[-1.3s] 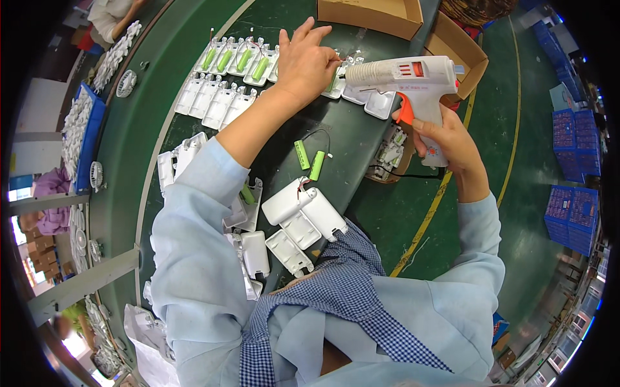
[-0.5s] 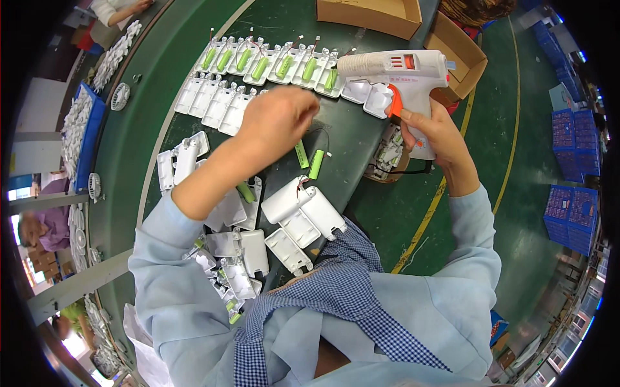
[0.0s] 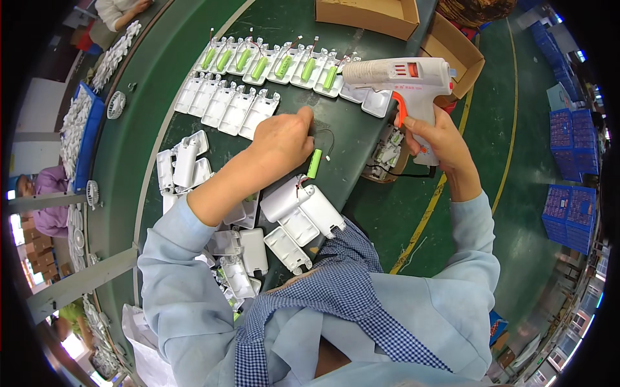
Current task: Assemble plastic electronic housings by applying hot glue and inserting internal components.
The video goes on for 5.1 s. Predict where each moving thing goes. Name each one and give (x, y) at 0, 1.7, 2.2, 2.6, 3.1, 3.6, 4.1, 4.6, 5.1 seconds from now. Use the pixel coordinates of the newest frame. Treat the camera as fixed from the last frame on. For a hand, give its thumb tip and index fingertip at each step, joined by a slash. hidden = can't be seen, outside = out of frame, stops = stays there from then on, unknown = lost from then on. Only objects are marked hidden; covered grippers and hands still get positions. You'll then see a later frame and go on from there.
white hot glue gun: (414, 89) (433, 108) (434, 107) (434, 109) (439, 110) (437, 102) (434, 102) (435, 106) (452, 127)
green battery with wires: hidden hidden (315, 131) (354, 87) (357, 84) stops
green battery with wires: (314, 164) (314, 164) (314, 164) (314, 164) (314, 164) (314, 164) (325, 153) (324, 122) (332, 123)
left hand: (307, 137)/(303, 127) (310, 132)/(320, 123) (320, 113)/(315, 112) (356, 69)/(347, 67) (357, 68)/(353, 65) (342, 66)/(342, 59) (326, 161)/(319, 147) (318, 123)/(317, 114) (319, 134)/(322, 132)
right hand: (407, 120)/(400, 114) (429, 138)/(417, 121) (427, 139)/(418, 130) (428, 139)/(417, 128) (432, 140)/(418, 126) (427, 132)/(413, 124) (424, 127)/(414, 126) (428, 134)/(414, 119) (443, 156)/(431, 146)

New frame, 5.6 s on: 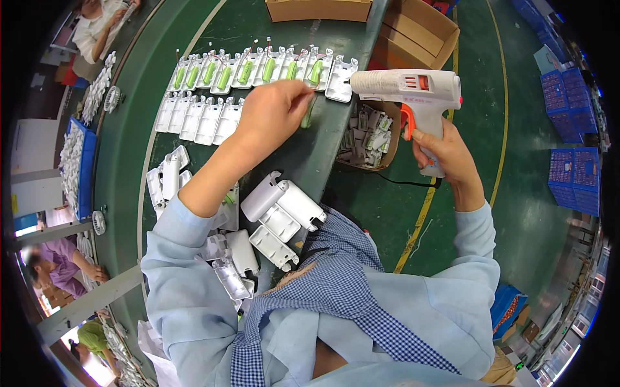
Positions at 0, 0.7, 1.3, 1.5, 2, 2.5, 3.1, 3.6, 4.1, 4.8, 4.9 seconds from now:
white hot glue gun: (423, 100) (427, 102) (424, 95) (420, 92) (425, 95) (419, 90) (297, 50) (176, 66) (181, 80) (189, 76) (193, 73)
green battery with wires: (307, 116) (342, 86) (339, 84) (339, 84) (339, 84) (339, 84) (339, 84) hidden hidden hidden hidden
green battery with wires: (225, 198) (225, 198) (225, 198) (225, 198) (225, 198) (225, 198) (189, 178) (165, 163) (165, 149) (160, 129) (164, 116)
left hand: (307, 100)/(306, 96) (338, 71)/(338, 72) (315, 60)/(318, 54) (298, 65)/(301, 60) (277, 81)/(282, 75) (167, 140)/(167, 131) (236, 182)/(228, 174) (160, 150)/(163, 145) (162, 134)/(161, 132) (156, 119)/(155, 118) (158, 107)/(157, 105)
right hand: (414, 132)/(411, 128) (420, 133)/(408, 121) (414, 126)/(403, 119) (409, 124)/(401, 122) (414, 126)/(408, 127) (420, 123)/(402, 109) (309, 93)/(287, 75) (188, 89)/(194, 88) (194, 103)/(199, 102) (203, 100)/(206, 101) (205, 97)/(206, 98)

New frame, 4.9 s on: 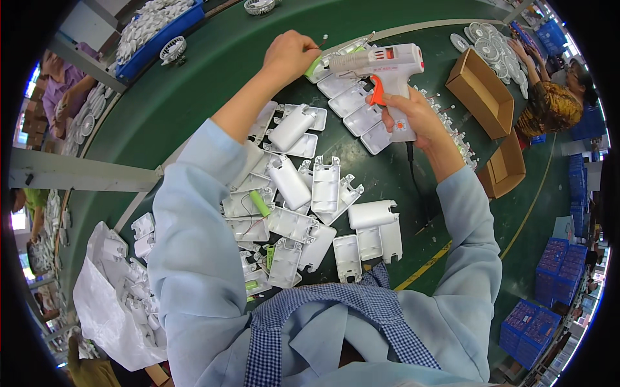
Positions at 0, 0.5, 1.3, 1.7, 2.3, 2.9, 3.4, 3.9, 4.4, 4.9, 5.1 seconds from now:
white hot glue gun: (389, 71) (395, 74) (388, 69) (388, 76) (412, 91) (403, 92) (408, 92) (407, 94) (410, 95) (410, 94) (410, 89)
green battery with wires: (260, 203) (260, 203) (260, 203) (260, 203) (258, 204) (273, 184) (292, 89) (299, 86) (333, 81) stops
left hand: (315, 54)/(312, 51) (328, 61)/(325, 59) (258, 89)/(259, 87) (249, 144)/(252, 141) (238, 218)/(250, 206) (263, 169)/(261, 170) (297, 78)/(293, 74) (302, 78)/(301, 75) (337, 65)/(336, 62) (341, 70)/(341, 64) (331, 62)/(332, 56)
right hand: (384, 97)/(376, 95) (387, 100)/(380, 100) (382, 96)/(376, 98) (382, 104)/(379, 105) (413, 114)/(403, 115) (398, 117)/(393, 123) (404, 115)/(392, 118) (403, 120)/(390, 115) (407, 118)/(395, 115) (407, 119)/(396, 118) (402, 114)/(391, 115)

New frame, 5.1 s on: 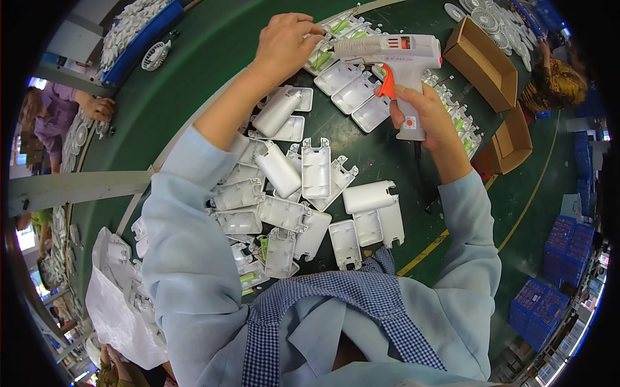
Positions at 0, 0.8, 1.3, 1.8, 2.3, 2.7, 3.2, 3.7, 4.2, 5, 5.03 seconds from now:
white hot glue gun: (403, 61) (409, 67) (405, 62) (419, 76) (412, 86) (415, 86) (419, 87) stops
green battery with wires: (264, 247) (264, 247) (266, 247) (261, 211) (325, 116) (321, 114) (328, 94) (336, 76) stops
left hand: (316, 39)/(317, 33) (201, 143)/(201, 132) (253, 255)/(249, 248) (240, 209)/(239, 200) (317, 111)/(324, 109) (312, 115)/(321, 100) (323, 92)/(324, 88) (337, 63)/(337, 59) (331, 62)/(338, 54) (247, 115)/(251, 99) (242, 122)/(247, 106)
right hand: (397, 88)/(385, 90) (404, 90)/(393, 94) (412, 85)/(393, 70) (417, 100)/(398, 97) (410, 116)/(401, 117) (408, 116)/(399, 119) (413, 117)/(398, 115) (416, 123)/(403, 115) (414, 119)/(402, 114) (414, 119)/(405, 125) (413, 119)/(404, 126)

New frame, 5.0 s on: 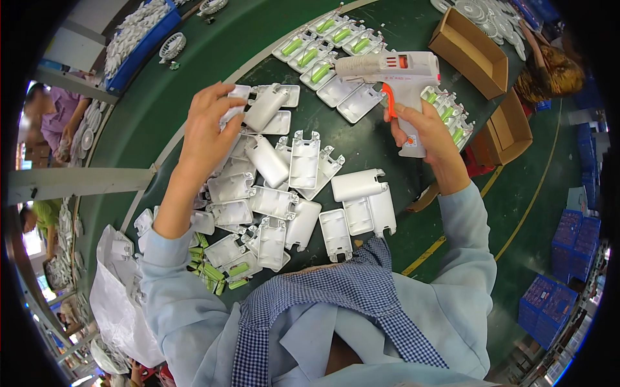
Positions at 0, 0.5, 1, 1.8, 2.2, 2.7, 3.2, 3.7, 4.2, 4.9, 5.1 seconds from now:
white hot glue gun: (403, 78) (401, 78) (415, 86) (414, 98) (412, 96) (411, 98) (411, 101) (432, 117) (435, 114) (440, 116) (443, 116)
bunch of green batteries: (202, 260) (203, 266) (204, 258) (208, 245) (206, 258) (181, 278) (163, 244) (281, 115) (299, 105) stops
white plastic housing shell: (356, 185) (356, 185) (356, 185) (356, 185) (356, 185) (356, 185) (356, 185) (356, 185) (370, 183) (378, 126) (382, 121)
left hand: (236, 117)/(240, 102) (228, 286)/(210, 271) (226, 279)/(214, 263) (204, 263)/(198, 248) (200, 265)/(196, 253) (183, 282)/(176, 275) (165, 245)/(155, 228) (280, 122)/(290, 110) (342, 182)/(360, 171) (365, 121)/(374, 111) (359, 148)/(368, 143)
right hand: (397, 105)/(390, 114) (415, 100)/(403, 95) (423, 116)/(409, 96) (415, 129)/(396, 112) (414, 125)/(394, 109) (412, 124)/(394, 106) (411, 123)/(394, 106) (427, 138)/(410, 118) (432, 137)/(413, 115) (435, 141)/(417, 118) (439, 141)/(419, 118)

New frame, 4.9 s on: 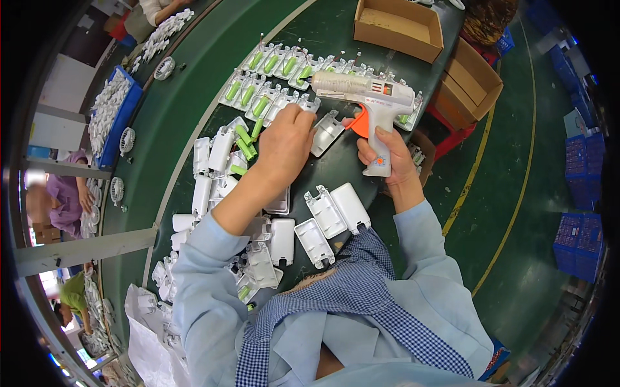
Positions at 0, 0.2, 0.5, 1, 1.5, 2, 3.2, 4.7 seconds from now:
white hot glue gun: (380, 102) (382, 100) (380, 99) (379, 101) (399, 95) (399, 104) (399, 112) (419, 103)
white plastic housing shell: (326, 134) (330, 127) (329, 118) (323, 121) stops
white plastic housing shell: (350, 207) (350, 207) (350, 207) (352, 202) (343, 142) (351, 167) (342, 134) (342, 134)
white plastic housing shell: (326, 213) (326, 213) (326, 213) (326, 213) (326, 213) (326, 213) (323, 211) (352, 194)
white plastic housing shell: (314, 243) (314, 243) (314, 243) (314, 243) (314, 243) (314, 243) (314, 243) (357, 220)
left hand: (312, 134)/(315, 122) (315, 160)/(322, 152) (317, 158)/(326, 149) (346, 223)/(367, 209) (337, 167)/(348, 151) (322, 182)/(335, 171) (330, 242)/(328, 233) (337, 218)/(341, 209)
right hand: (381, 127)/(360, 112) (384, 127)/(361, 112) (381, 127)/(359, 115) (381, 127)/(359, 114) (400, 124)/(376, 103) (401, 132)/(377, 114) (402, 140)/(376, 117) (421, 135)/(395, 112)

